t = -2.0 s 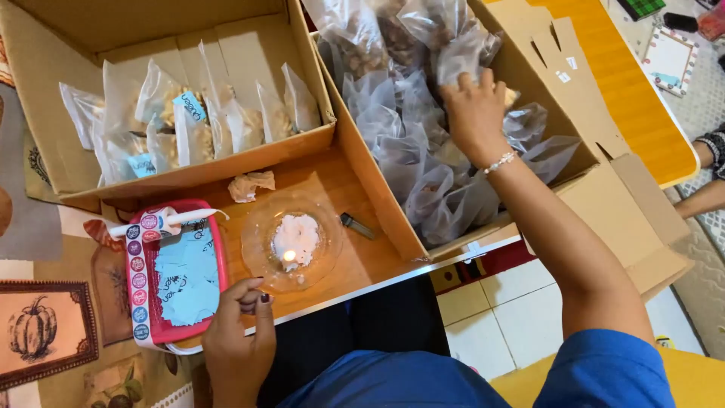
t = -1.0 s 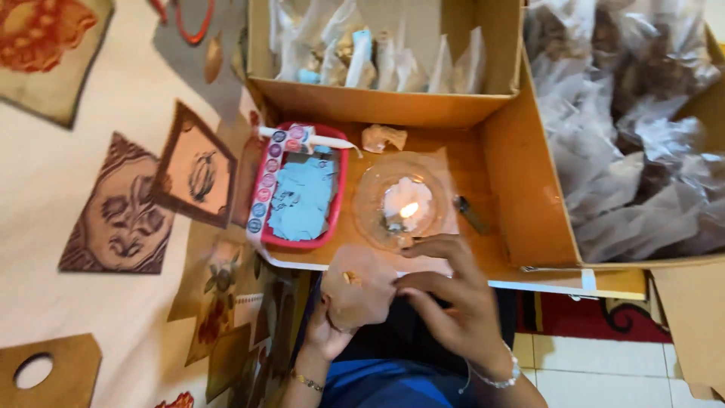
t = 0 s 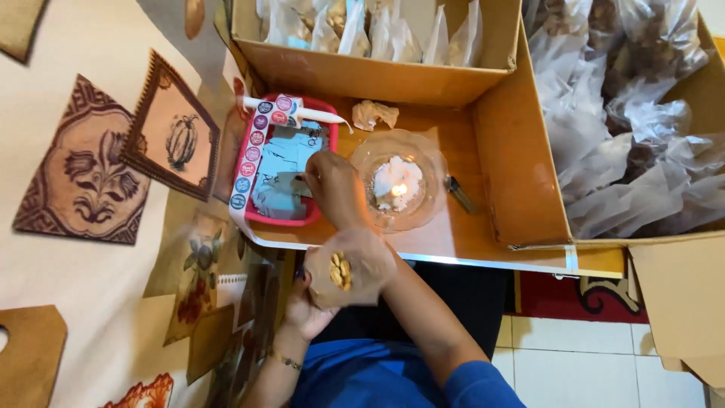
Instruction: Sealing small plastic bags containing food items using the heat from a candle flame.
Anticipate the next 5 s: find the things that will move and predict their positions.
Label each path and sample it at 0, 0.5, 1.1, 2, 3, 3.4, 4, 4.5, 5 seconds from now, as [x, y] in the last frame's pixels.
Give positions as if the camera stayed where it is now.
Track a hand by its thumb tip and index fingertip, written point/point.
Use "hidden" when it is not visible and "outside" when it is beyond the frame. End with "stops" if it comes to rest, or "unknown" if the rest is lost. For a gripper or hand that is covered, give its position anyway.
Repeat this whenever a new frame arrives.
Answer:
small clear plastic bag of nuts: [347, 270] [339, 276] [368, 270] [377, 279] [383, 275] [387, 274] [395, 282] [376, 250] [381, 272]
light blue paper label: [290, 184] [350, 209] [417, 275] [349, 282] [354, 279] [351, 279] [353, 287] [343, 274] hidden
left hand: [308, 276]/[329, 252] [303, 281]/[313, 255] [332, 279]/[330, 242] [363, 295]/[336, 244] [352, 279]/[338, 242] [353, 276]/[348, 242] [353, 283]/[350, 246] [340, 271]/[350, 243] [349, 275]/[347, 243]
right hand: [306, 174]/[312, 178] [368, 216]/[366, 216] [478, 335]/[430, 289] [387, 331]/[372, 289] [396, 323]/[388, 272] [449, 293]/[436, 260] [444, 259]/[444, 255] [407, 317]/[428, 249] [430, 275]/[422, 271]

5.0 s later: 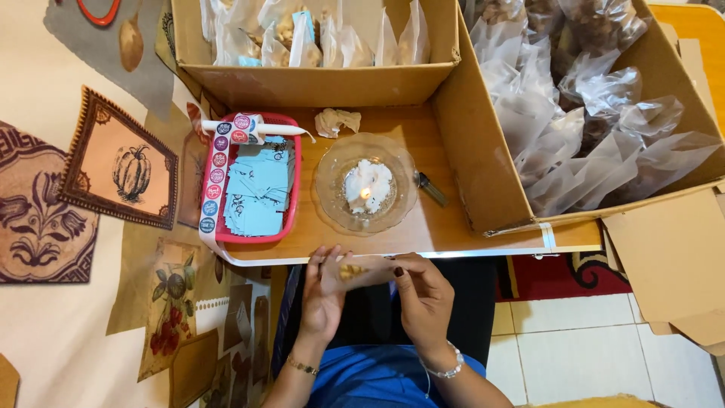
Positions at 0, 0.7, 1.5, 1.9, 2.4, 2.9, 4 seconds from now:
small clear plastic bag of nuts: [356, 272] [379, 271] [365, 248] [365, 244] [369, 242] [365, 241] [360, 244]
left hand: [326, 280]/[323, 249] [351, 282]/[349, 281] [330, 221]/[330, 223] [333, 209]/[334, 212] [333, 208]/[335, 210] [328, 211]/[329, 213] [319, 218]/[320, 221]
right hand: [399, 268]/[390, 266] [418, 255]/[411, 247] [395, 208]/[392, 209] [400, 205]/[396, 207] [400, 202]/[396, 202] [393, 201]/[389, 202] [386, 199]/[381, 200]

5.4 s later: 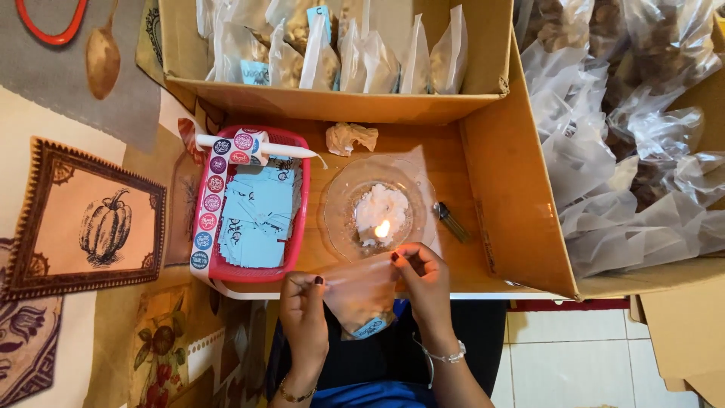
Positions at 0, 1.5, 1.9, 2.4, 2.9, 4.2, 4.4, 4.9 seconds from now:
small clear plastic bag of nuts: [362, 296] [378, 312] [371, 299] [366, 293] [362, 289] [385, 287] stops
light blue paper label: [369, 328] hidden [364, 330] [363, 330] [359, 325] [381, 325] stops
left hand: [318, 279]/[318, 285] [343, 302]/[343, 303] [335, 272]/[336, 269] [329, 255]/[330, 253] [322, 246]/[326, 252] [353, 240]/[355, 248] [359, 242]/[360, 247] [348, 252]/[349, 251]
right hand: [395, 256]/[394, 259] [419, 286]/[420, 291] [413, 276]/[406, 262] [406, 251]/[399, 260] [400, 246]/[394, 255] [422, 245]/[420, 248] [426, 247]/[424, 250] [417, 248]/[415, 259]

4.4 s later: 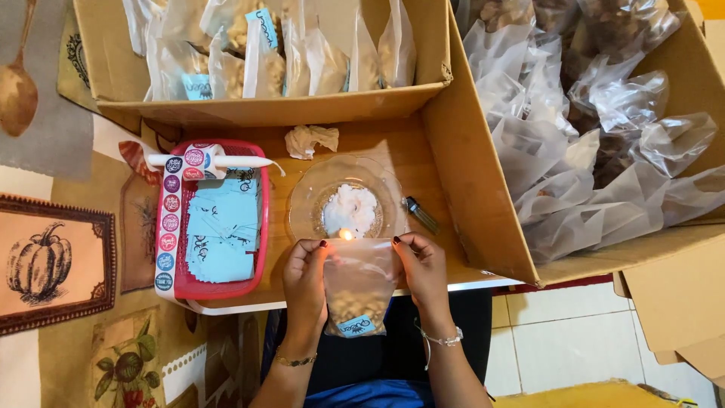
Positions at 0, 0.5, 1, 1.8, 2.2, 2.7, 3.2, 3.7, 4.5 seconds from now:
small clear plastic bag of nuts: [358, 288] [352, 288] [355, 288] [373, 287] [371, 290] [362, 305] [351, 323] [353, 314] [353, 314]
left hand: [324, 245]/[325, 250] [310, 257]/[313, 255] [319, 249]/[293, 252] [346, 245]/[313, 248] [339, 254]/[314, 256] [317, 285]/[314, 279] [300, 327]/[298, 321] [300, 312]/[294, 302] [310, 330]/[312, 319]
right hand: [395, 242]/[392, 246] [384, 245]/[381, 256] [393, 242]/[387, 255] [416, 248]/[412, 252] [414, 251]/[409, 258] [405, 279]/[400, 282] [410, 310]/[400, 304] [404, 303]/[415, 290] [394, 317]/[399, 302]

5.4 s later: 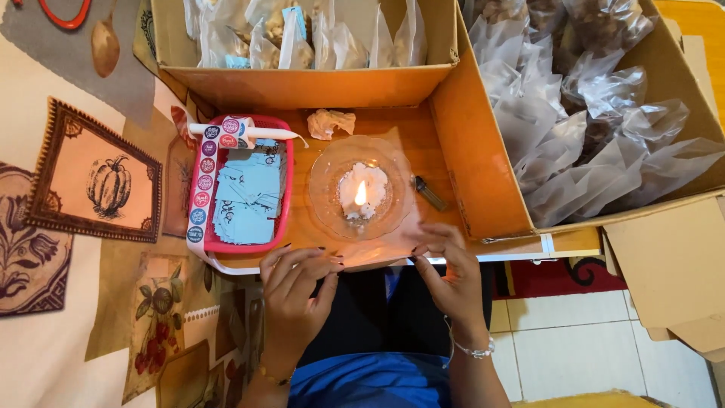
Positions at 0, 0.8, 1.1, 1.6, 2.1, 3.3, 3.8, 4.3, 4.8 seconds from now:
small clear plastic bag of nuts: [375, 254] [387, 257] [389, 257] [379, 251] [381, 260] [376, 260] [368, 260] stops
left hand: [335, 264]/[337, 269] [372, 255]/[377, 247] [373, 253]/[377, 250] [377, 257]/[377, 254] [372, 258]/[372, 260] [370, 261]/[372, 261] [350, 255]/[350, 261] [362, 256]/[364, 261] [348, 252]/[348, 256]
right hand: [414, 254]/[413, 254] [411, 250]/[408, 241] [410, 250]/[409, 241] [385, 254]/[385, 248] [391, 255]/[397, 250] [382, 254]/[384, 257] [443, 245]/[444, 247] [375, 258]/[375, 247] [414, 242]/[414, 244]

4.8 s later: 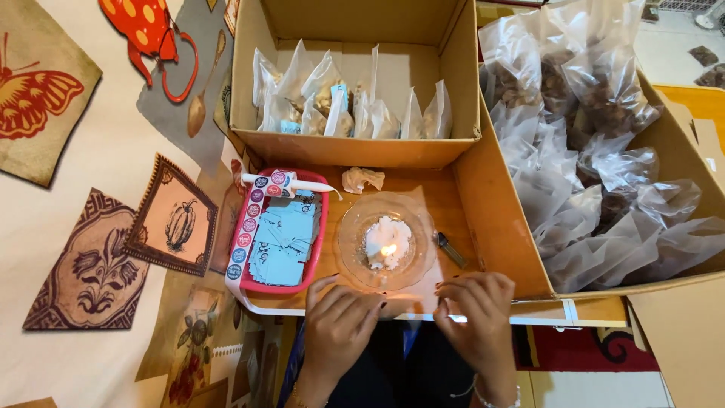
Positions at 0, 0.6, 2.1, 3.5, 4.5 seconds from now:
small clear plastic bag of nuts: [399, 306] [401, 308] [396, 300] [405, 303] [417, 304]
left hand: [377, 300]/[377, 303] [388, 304]/[386, 306] [372, 296]/[374, 299] [395, 286]/[387, 285] [407, 290]/[406, 288]
right hand: [440, 296]/[440, 297] [409, 297]/[411, 298] [414, 299]/[422, 280] [405, 295]/[405, 293] [423, 295]/[423, 297]

